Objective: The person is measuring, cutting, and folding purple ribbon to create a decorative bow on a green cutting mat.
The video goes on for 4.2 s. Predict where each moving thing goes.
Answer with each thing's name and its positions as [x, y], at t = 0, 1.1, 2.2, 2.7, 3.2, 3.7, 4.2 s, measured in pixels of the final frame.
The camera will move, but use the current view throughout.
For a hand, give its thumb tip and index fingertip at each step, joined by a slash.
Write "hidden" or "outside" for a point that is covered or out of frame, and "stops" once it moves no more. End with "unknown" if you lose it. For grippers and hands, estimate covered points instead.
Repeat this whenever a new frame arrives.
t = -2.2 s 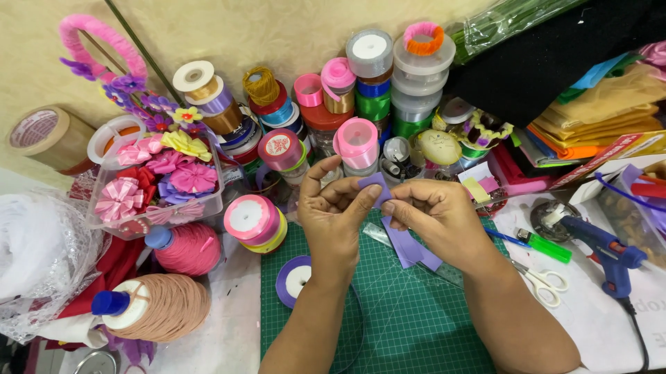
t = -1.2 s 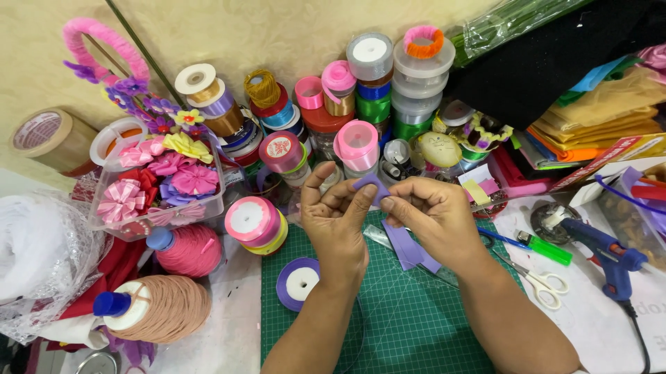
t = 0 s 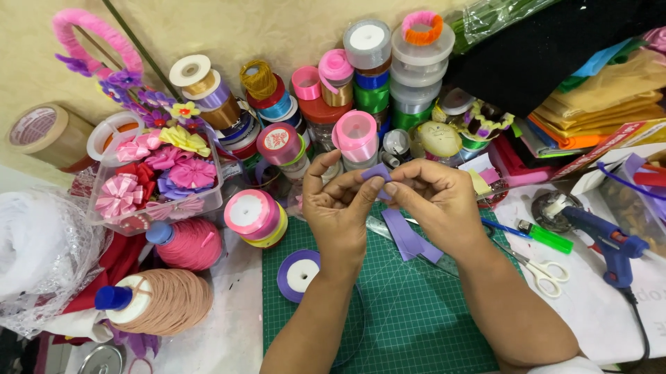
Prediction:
folded purple ribbon piece: [378, 179] [379, 175] [366, 171] [371, 175] [377, 172] [398, 183] [393, 184]
left hand: [382, 179]/[338, 153] [383, 181]/[342, 140] [382, 181]/[334, 150] [387, 186]/[338, 157] [388, 183]/[333, 141] [404, 195]/[358, 144] [393, 189]/[346, 142]
right hand: [388, 185]/[385, 181] [390, 186]/[387, 185] [386, 182]/[389, 177] [394, 179]/[391, 179] [406, 169]/[394, 168] [400, 179]/[396, 179] [397, 179]/[396, 181]

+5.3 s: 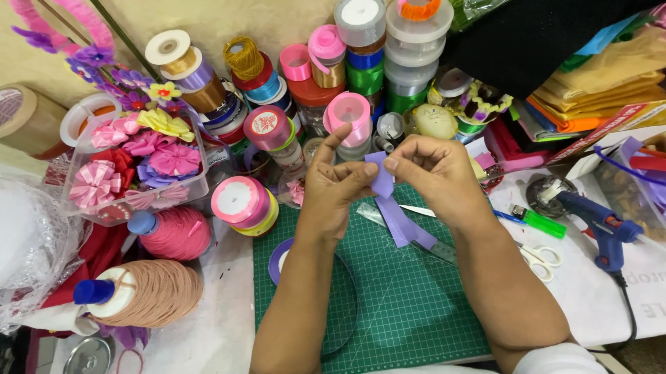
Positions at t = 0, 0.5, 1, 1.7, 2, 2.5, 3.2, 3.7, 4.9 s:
folded purple ribbon piece: [380, 173] [356, 179] [363, 180] [306, 181] [306, 183] [314, 181] [313, 179] [278, 176] [240, 181]
left hand: [376, 168]/[350, 129] [351, 169]/[349, 126] [353, 173]/[333, 126] [298, 184]/[220, 151] [297, 184]/[217, 152] [303, 186]/[224, 156] [308, 179]/[228, 152] [272, 181]/[250, 196] [232, 186]/[176, 169]
right hand: [385, 162]/[383, 169] [422, 143]/[420, 134] [368, 202]/[367, 191] [423, 220]/[418, 216] [401, 244]/[396, 241] [408, 236]/[401, 235] [479, 262]/[472, 257] [556, 286]/[552, 277] [524, 199]/[524, 200]

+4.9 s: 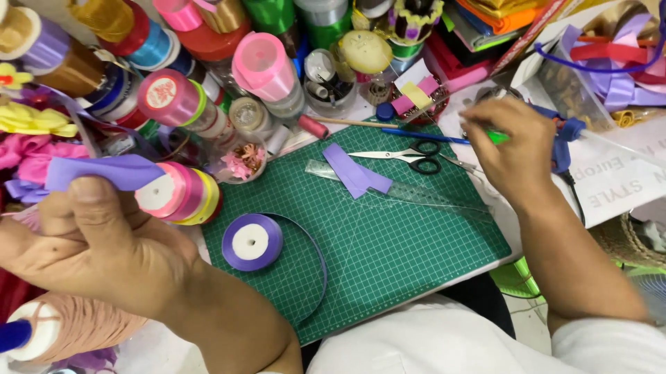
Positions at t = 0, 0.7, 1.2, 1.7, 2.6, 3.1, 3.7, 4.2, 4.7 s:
folded purple ribbon piece: [106, 171] [214, 142] [242, 137] [290, 147] [306, 140] [308, 138] [310, 140] [310, 141] [313, 152]
left hand: [89, 181]/outside [200, 141]/[122, 103] [230, 134]/[158, 96] [286, 139]/[222, 91] [307, 140]/[251, 90] [310, 142]/[253, 89] [312, 144]/[258, 92] [309, 143]/[256, 88] [309, 145]/[264, 84]
right hand: [463, 117]/[463, 118] [384, 56]/[383, 52] [381, 41]/[374, 27] [347, 151]/[325, 134] [342, 141]/[320, 134] [344, 139]/[323, 134] [340, 140]/[324, 135] [338, 146]/[323, 142] [341, 151]/[327, 147]

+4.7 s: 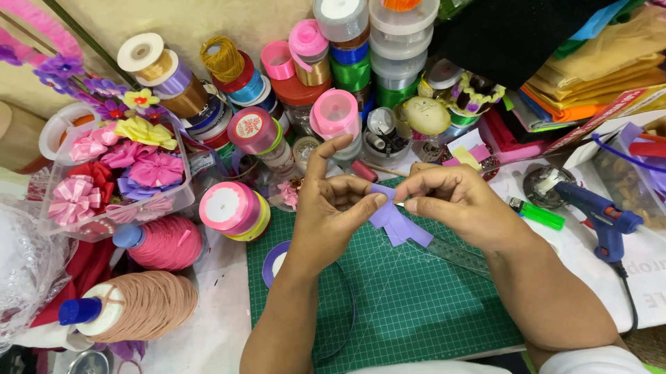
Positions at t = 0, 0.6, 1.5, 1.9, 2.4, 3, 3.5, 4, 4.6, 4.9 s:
folded purple ribbon piece: [382, 203] [382, 206] [389, 193] [393, 191] [393, 193] [392, 197] [390, 201] [394, 193] stops
left hand: [384, 197]/[354, 140] [386, 200]/[356, 141] [384, 193]/[341, 131] [386, 192]/[353, 145] [387, 191]/[341, 137] [386, 194]/[342, 131] [385, 194]/[346, 130] [383, 193]/[342, 127] [392, 193]/[352, 136] [385, 188]/[339, 130]
right hand: [405, 205]/[393, 199] [404, 206]/[393, 203] [405, 194]/[396, 193] [403, 194]/[392, 186] [404, 193]/[392, 187] [408, 199]/[393, 192] [407, 202]/[393, 197] [407, 192]/[395, 191] [407, 188]/[395, 182] [408, 196]/[398, 185]

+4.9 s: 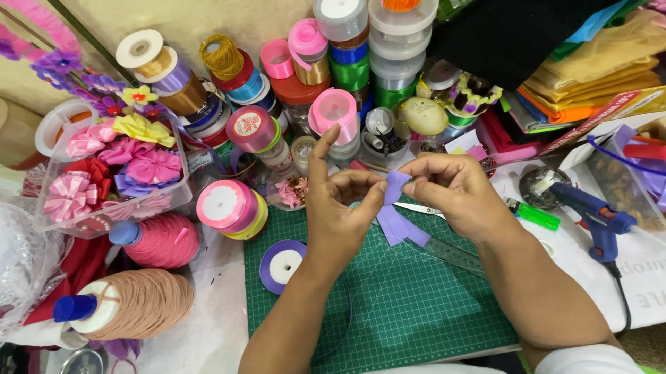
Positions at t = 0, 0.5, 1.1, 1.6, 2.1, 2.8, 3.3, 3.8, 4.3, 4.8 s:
folded purple ribbon piece: [394, 187] [390, 193] [388, 196] [395, 187] [394, 190] [411, 181] [441, 212] [426, 223] [411, 233] [411, 233]
purple ribbon strip: [413, 232] [413, 232] [413, 232] [413, 232] [413, 232] [413, 232] [413, 232] [405, 206] [397, 182] [368, 209]
left hand: [383, 186]/[337, 127] [380, 186]/[338, 127] [381, 187]/[341, 129] [386, 188]/[337, 124] [387, 187]/[337, 126] [395, 196]/[363, 138] [377, 208]/[394, 195] [365, 207]/[379, 192] [381, 191]/[383, 181] [372, 208]/[367, 195]
right hand: [406, 195]/[396, 183] [403, 197]/[394, 185] [400, 197]/[391, 185] [403, 187]/[398, 178] [403, 192]/[400, 183] [411, 177]/[409, 163] [440, 206]/[430, 193] [392, 220]/[403, 213] [407, 191]/[406, 187] [387, 231]/[381, 231]

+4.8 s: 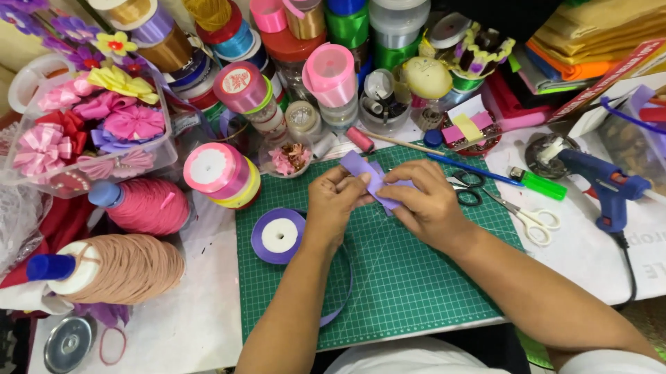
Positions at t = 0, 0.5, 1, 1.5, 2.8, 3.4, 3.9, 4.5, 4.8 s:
purple ribbon strip: [365, 172] [386, 181] [380, 190] [376, 185] [373, 179] [371, 184] [376, 188] [386, 176] [389, 176]
left hand: [369, 175]/[365, 162] [385, 187]/[380, 167] [374, 178]/[362, 157] [368, 172]/[358, 156] [371, 175]/[366, 172] [377, 176]/[368, 177] [380, 183]/[373, 181] [399, 198]/[378, 167] [399, 197]/[378, 165]
right hand: [385, 195]/[379, 195] [391, 188]/[393, 184] [396, 185]/[392, 169] [383, 191]/[383, 174] [380, 196]/[384, 173] [382, 198]/[383, 172] [385, 197]/[384, 183] [389, 186]/[392, 175] [390, 183]/[395, 176]

